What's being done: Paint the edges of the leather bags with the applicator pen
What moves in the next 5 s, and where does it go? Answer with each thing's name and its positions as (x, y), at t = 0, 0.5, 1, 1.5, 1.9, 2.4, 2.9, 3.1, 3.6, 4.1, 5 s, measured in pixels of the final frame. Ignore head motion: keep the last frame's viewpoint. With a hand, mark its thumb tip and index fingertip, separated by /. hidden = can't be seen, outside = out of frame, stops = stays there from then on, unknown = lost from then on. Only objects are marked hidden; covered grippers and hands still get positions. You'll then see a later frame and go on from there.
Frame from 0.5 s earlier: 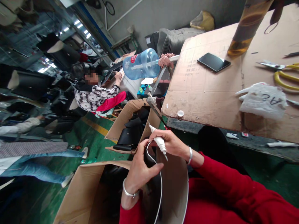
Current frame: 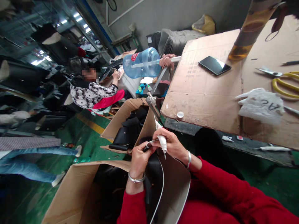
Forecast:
white applicator pen: (161, 137) (183, 131) (208, 111) (204, 110) (214, 107) (197, 118) (195, 119) (196, 119) (205, 114) (205, 115) (198, 121)
black leather bag with beige lining: (161, 184) (166, 176) (171, 166) (175, 163) (177, 165) (177, 169) (178, 170) (180, 171) (177, 170) stops
left hand: (157, 147)/(156, 148) (155, 142)/(155, 141) (167, 136)/(167, 138) (172, 133)/(170, 133) (177, 135)/(175, 134) (177, 137)/(176, 135) (177, 138)/(176, 138) (176, 139)/(176, 140) (172, 135)/(172, 137) (171, 136)/(170, 135) (170, 137)/(170, 138)
right hand: (151, 144)/(155, 140) (171, 128)/(167, 120) (193, 112)/(193, 113) (191, 113)/(192, 113) (200, 109)/(197, 113) (186, 122)/(186, 127) (185, 123)/(185, 129) (186, 121)/(187, 128) (193, 114)/(192, 114) (191, 116)/(191, 114) (187, 126)/(186, 130)

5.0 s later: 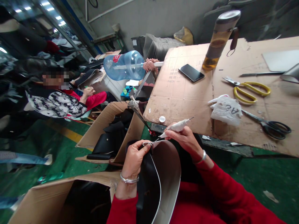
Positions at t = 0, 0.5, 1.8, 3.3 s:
white applicator pen: (177, 127) (173, 128) (164, 144) (136, 134)
black leather bag with beige lining: (156, 180) (157, 181) (154, 187) (100, 177)
left hand: (152, 145)/(152, 145) (152, 144)/(152, 143) (148, 149)/(149, 145) (57, 199)/(47, 203)
right hand: (166, 133)/(166, 136) (163, 134)/(163, 136) (153, 146)/(153, 142) (133, 146)/(132, 134)

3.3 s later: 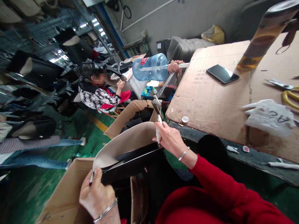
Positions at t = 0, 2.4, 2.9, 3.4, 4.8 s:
white applicator pen: (159, 129) hidden hidden (156, 141) (162, 137)
black leather bag with beige lining: (128, 159) (140, 155) (143, 165) (154, 179) (163, 180)
left hand: (101, 166)/(94, 168) (115, 144)/(115, 145) (119, 203)/(112, 211) unknown

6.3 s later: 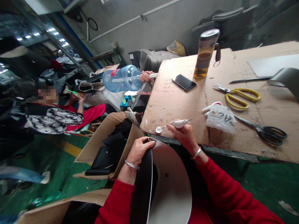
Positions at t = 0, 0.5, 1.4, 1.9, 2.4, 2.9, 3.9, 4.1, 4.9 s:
black leather bag with beige lining: (161, 183) (162, 181) (164, 183) (162, 182) (161, 182) (163, 182) (163, 182) (162, 183) (159, 194)
left hand: (157, 143)/(155, 142) (161, 142)/(159, 141) (160, 144)/(158, 144) (156, 141)/(155, 141) (155, 142)/(154, 141) (156, 140)/(155, 139) (154, 141)/(152, 141) (152, 142)/(149, 141) (142, 148)/(140, 146)
right hand: (168, 126)/(169, 130) (170, 129)/(170, 131) (169, 130)/(170, 136) (168, 128)/(168, 129) (168, 129)/(168, 130) (169, 130)/(169, 132) (168, 131)/(168, 132) (171, 127)/(170, 123) (172, 127)/(171, 121)

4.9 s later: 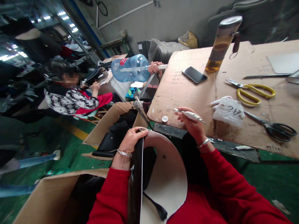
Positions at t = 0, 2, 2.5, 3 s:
white applicator pen: (190, 115) (138, 146) (104, 180) (105, 180)
black leather bag with beige lining: (158, 177) (110, 136) stops
left hand: (148, 131)/(146, 130) (118, 186)/(118, 188) (128, 180)/(131, 181) (132, 192)/(130, 192)
right hand: (179, 114)/(178, 109) (130, 148)/(132, 139) (105, 181)/(101, 176) (108, 178)/(102, 176)

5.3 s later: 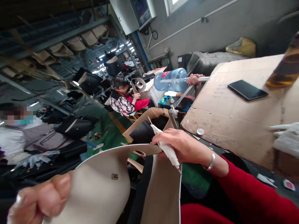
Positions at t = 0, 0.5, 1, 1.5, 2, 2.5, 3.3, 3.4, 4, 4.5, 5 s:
white applicator pen: (165, 146) (204, 158) (198, 153) (189, 150) (183, 147) (214, 141) (227, 129) (227, 129) (231, 129) (225, 131) (222, 129)
black leather bag with beige lining: (126, 187) (169, 196) (182, 195) (180, 189) (175, 186) (179, 184) (195, 176) (196, 174) (199, 172) (199, 174) (200, 176)
right hand: (157, 157)/(152, 146) (189, 165)/(188, 154) (185, 156)/(187, 152) (178, 151)/(179, 148) (172, 149)/(176, 144) (200, 136)/(199, 129) (214, 129)/(213, 133) (214, 129)/(213, 132) (218, 129)/(216, 133) (213, 132)/(213, 137) (214, 130)/(214, 139)

